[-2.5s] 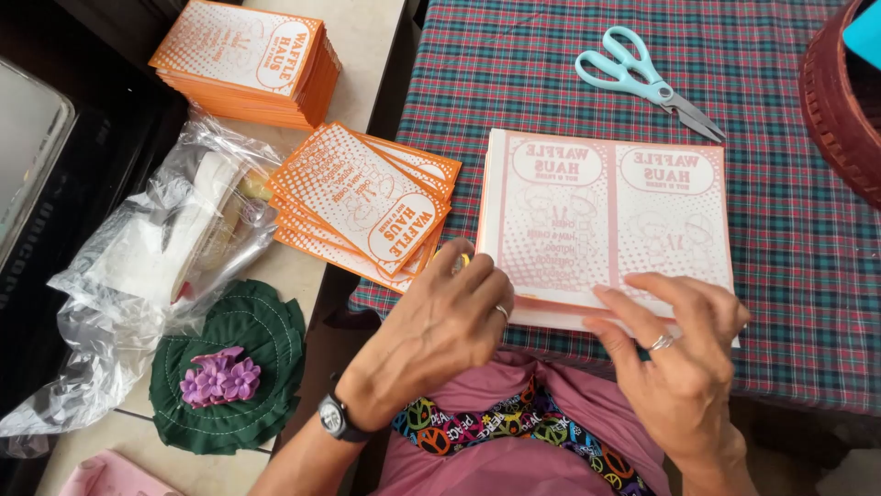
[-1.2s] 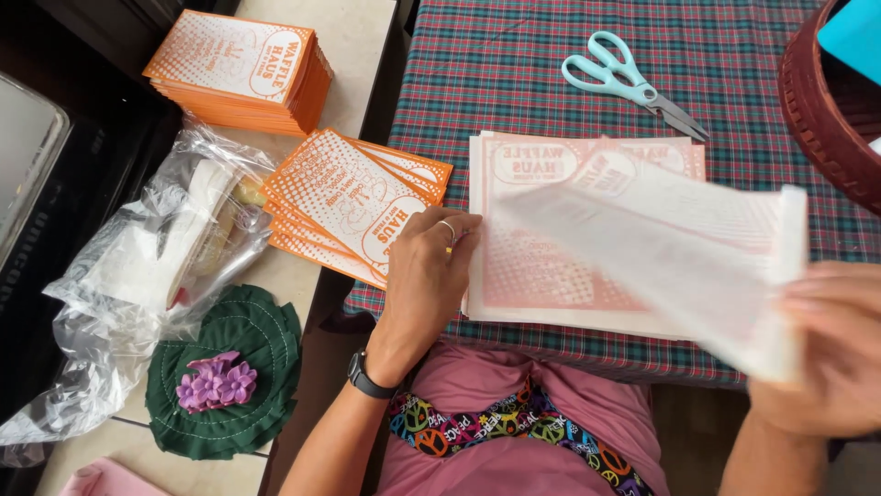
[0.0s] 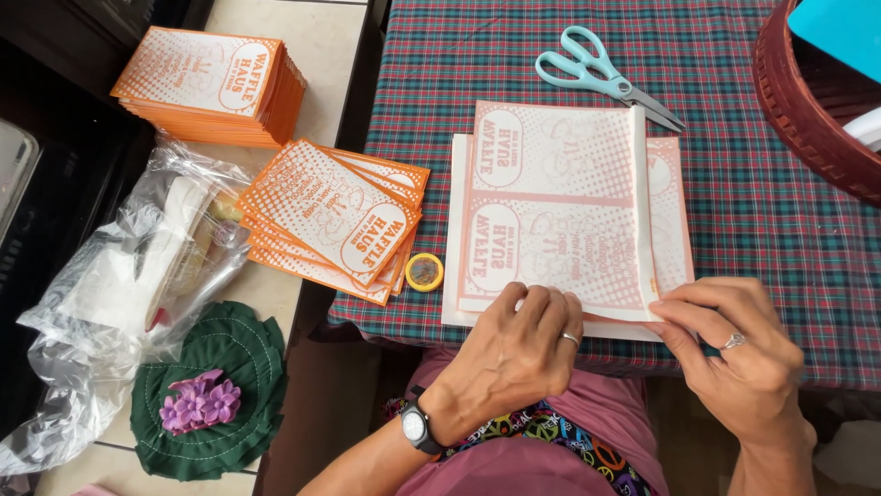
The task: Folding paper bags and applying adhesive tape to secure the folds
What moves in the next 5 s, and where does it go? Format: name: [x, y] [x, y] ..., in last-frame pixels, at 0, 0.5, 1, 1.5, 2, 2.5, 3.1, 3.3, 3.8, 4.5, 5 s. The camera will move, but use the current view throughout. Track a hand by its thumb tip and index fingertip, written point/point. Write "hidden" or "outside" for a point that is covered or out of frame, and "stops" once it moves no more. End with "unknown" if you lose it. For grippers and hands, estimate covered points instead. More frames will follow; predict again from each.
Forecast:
left hand: [559, 313]/[569, 298] [554, 323]/[561, 325] [631, 293]/[605, 298] [627, 293]/[600, 294] [624, 293]/[599, 294] [624, 293]/[596, 297] [622, 297]/[606, 276] [621, 298]/[608, 278] [581, 317]/[553, 293] [487, 288]/[467, 299] [485, 287]/[463, 298]
right hand: [649, 316]/[656, 305] [645, 316]/[648, 310] [655, 311]/[656, 277] [660, 300]/[664, 299] [655, 301]/[664, 300] [655, 299]/[663, 303] [699, 295]/[684, 292] [694, 326]/[665, 324] [615, 364]/[610, 309] [591, 353]/[595, 306] [586, 344]/[594, 306]

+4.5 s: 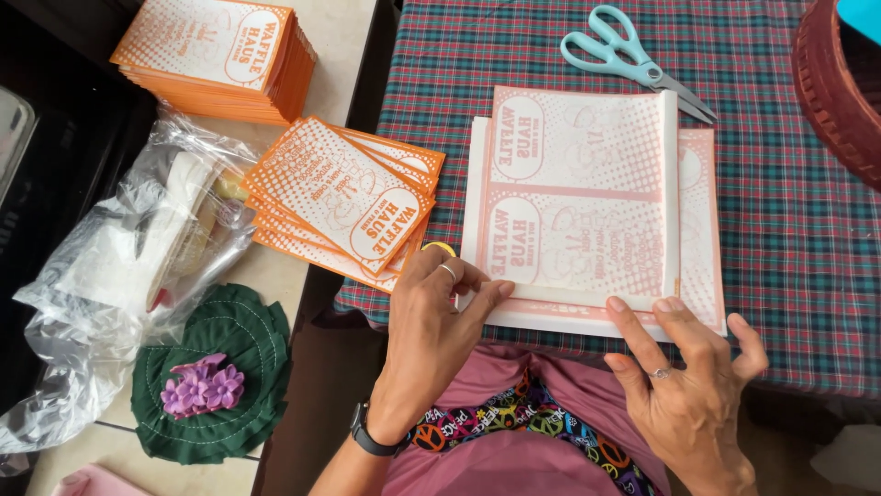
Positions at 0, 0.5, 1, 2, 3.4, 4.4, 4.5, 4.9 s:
small round yellow cap: [438, 256] [438, 256] [438, 256] [438, 256] [535, 286] [620, 295] [563, 291] [611, 296]
left hand: [505, 283]/[483, 294] [503, 282]/[479, 292] [496, 280]/[472, 292] [516, 341]/[544, 301] [519, 325]/[548, 287] [659, 352]/[634, 294] [564, 335]/[579, 291] [637, 344]/[629, 308]
right hand: [609, 354]/[616, 306] [603, 344]/[614, 306] [611, 335]/[616, 307] [634, 328]/[611, 312] [648, 339]/[614, 318] [689, 339]/[689, 313] [696, 345]/[682, 312] [692, 348]/[678, 311]

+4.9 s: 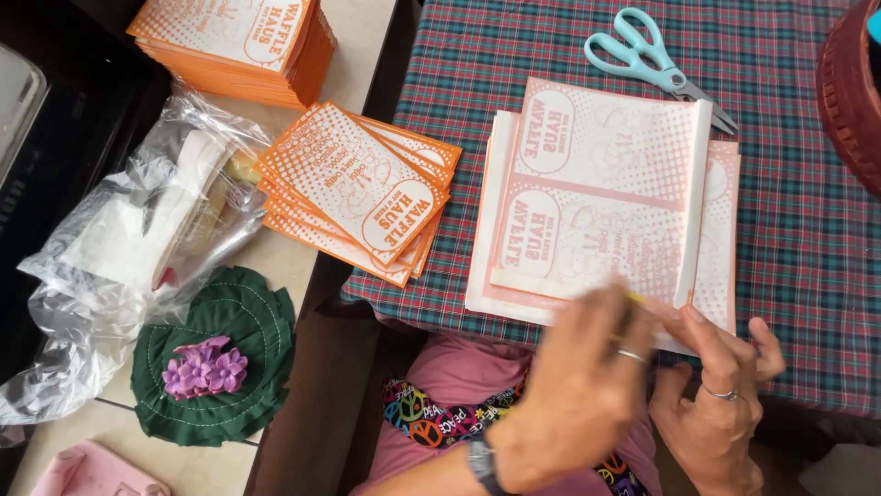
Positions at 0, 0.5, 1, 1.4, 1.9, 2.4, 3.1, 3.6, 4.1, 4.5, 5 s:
orange and white printed paper bag: [600, 193] [612, 193] [607, 194] [611, 196] [607, 199] [610, 199] [611, 202] [595, 224] [609, 376] [579, 405] [583, 412]
small round yellow cap: [630, 299] [521, 256] [455, 252] [573, 288] [665, 322] [662, 318] [737, 337] [810, 327] [825, 334] stops
left hand: [654, 348]/[648, 312] [516, 299]/[542, 253] [471, 267]/[471, 238] [569, 317]/[590, 284] [657, 366]/[698, 313] [630, 356]/[602, 301] [634, 358]/[604, 306] [659, 359]/[666, 345] outside [650, 414]/[669, 401] [626, 386]/[632, 377]
right hand: [704, 356]/[693, 318] [709, 357]/[691, 323] [713, 360]/[680, 322] [721, 363]/[687, 325] [696, 395]/[691, 328] [620, 332]/[645, 323] [694, 333]/[711, 335] [778, 324]/[802, 316] [748, 377]/[730, 367] [658, 419]/[665, 392] [644, 423]/[642, 393]

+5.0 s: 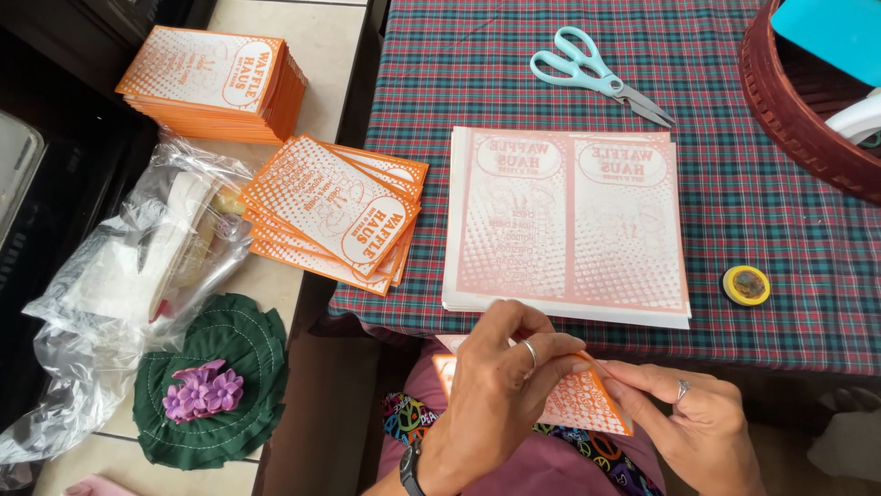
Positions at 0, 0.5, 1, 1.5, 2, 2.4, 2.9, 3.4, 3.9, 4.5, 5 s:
orange and white printed paper bag: [551, 386] [554, 386] [550, 395] [551, 393] [608, 397] [580, 201] [565, 212] stops
small round yellow cap: [746, 285] [746, 285] [746, 285] [746, 285] [746, 285] [746, 285] [746, 285] [746, 285] [746, 285] [744, 284] [645, 279]
left hand: [578, 352]/[584, 343] [548, 344]/[541, 342] [547, 357]/[539, 354] [542, 357]/[539, 359] [606, 414]/[604, 392] [543, 295]/[547, 289] [523, 304]/[533, 295] [534, 294]/[530, 299] [541, 286]/[535, 291] [529, 283]/[535, 288] [545, 281]/[534, 289]
right hand: [611, 392]/[606, 364] [632, 422]/[624, 406] [623, 433]/[626, 419] [620, 427]/[617, 420] [633, 398]/[641, 376] [634, 284]/[639, 293] [617, 295]/[603, 293] [619, 295]/[603, 290] [622, 293]/[604, 291] [728, 299]/[741, 282] [631, 294]/[640, 271]

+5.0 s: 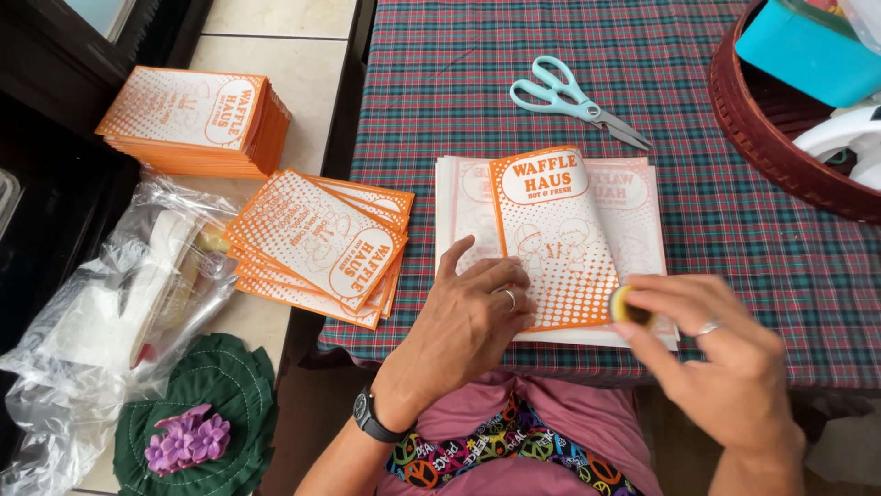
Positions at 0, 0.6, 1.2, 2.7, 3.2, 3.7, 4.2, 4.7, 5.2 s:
small round yellow cap: [632, 307] [605, 303] [690, 289] [578, 156] [644, 293] [621, 309] [622, 295] [576, 160] [723, 292]
left hand: [534, 309]/[523, 316] [533, 313]/[526, 308] [531, 308]/[527, 303] [532, 322]/[570, 316] [533, 324]/[532, 283] [538, 328]/[530, 295] [535, 323]/[531, 296] [537, 320]/[532, 290] [539, 318]/[537, 281]
right hand: [620, 320]/[626, 297] [591, 320]/[595, 294] [670, 292]/[689, 277] [561, 177]/[570, 155] [630, 320]/[632, 288] [602, 333]/[609, 304] [602, 324]/[606, 286] [557, 178]/[565, 155] [700, 296]/[712, 281]

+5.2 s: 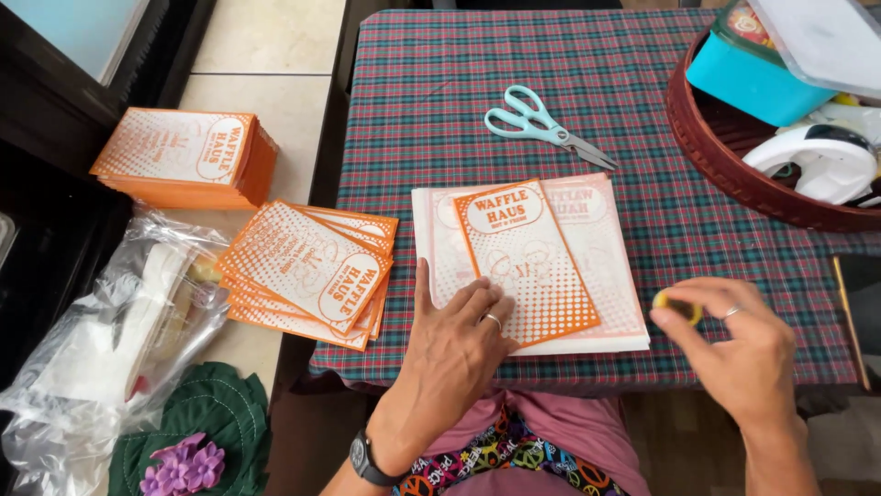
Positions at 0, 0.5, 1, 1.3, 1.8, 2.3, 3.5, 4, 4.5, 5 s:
orange and white printed paper bag: [524, 263] [501, 321] [306, 255] stops
small round yellow cap: [676, 307] [714, 303] [711, 301] [697, 300] [697, 300] [697, 300] hidden hidden hidden hidden
left hand: [514, 338]/[511, 303] [505, 387]/[512, 377] [253, 247]/[205, 231] [318, 265]/[291, 239] [455, 361]/[428, 316] [460, 355]/[437, 320] [472, 370]/[419, 289] [483, 275]/[417, 227] [550, 353]/[514, 256] [568, 349]/[566, 287]
right hand: [660, 311]/[669, 297] [700, 300]/[706, 291] [680, 302]/[705, 281] [674, 301]/[695, 284] [625, 358]/[639, 310] [622, 347]/[641, 313] [555, 225]/[563, 159] [600, 228]/[625, 215] [589, 199]/[605, 165] [532, 204]/[543, 187]

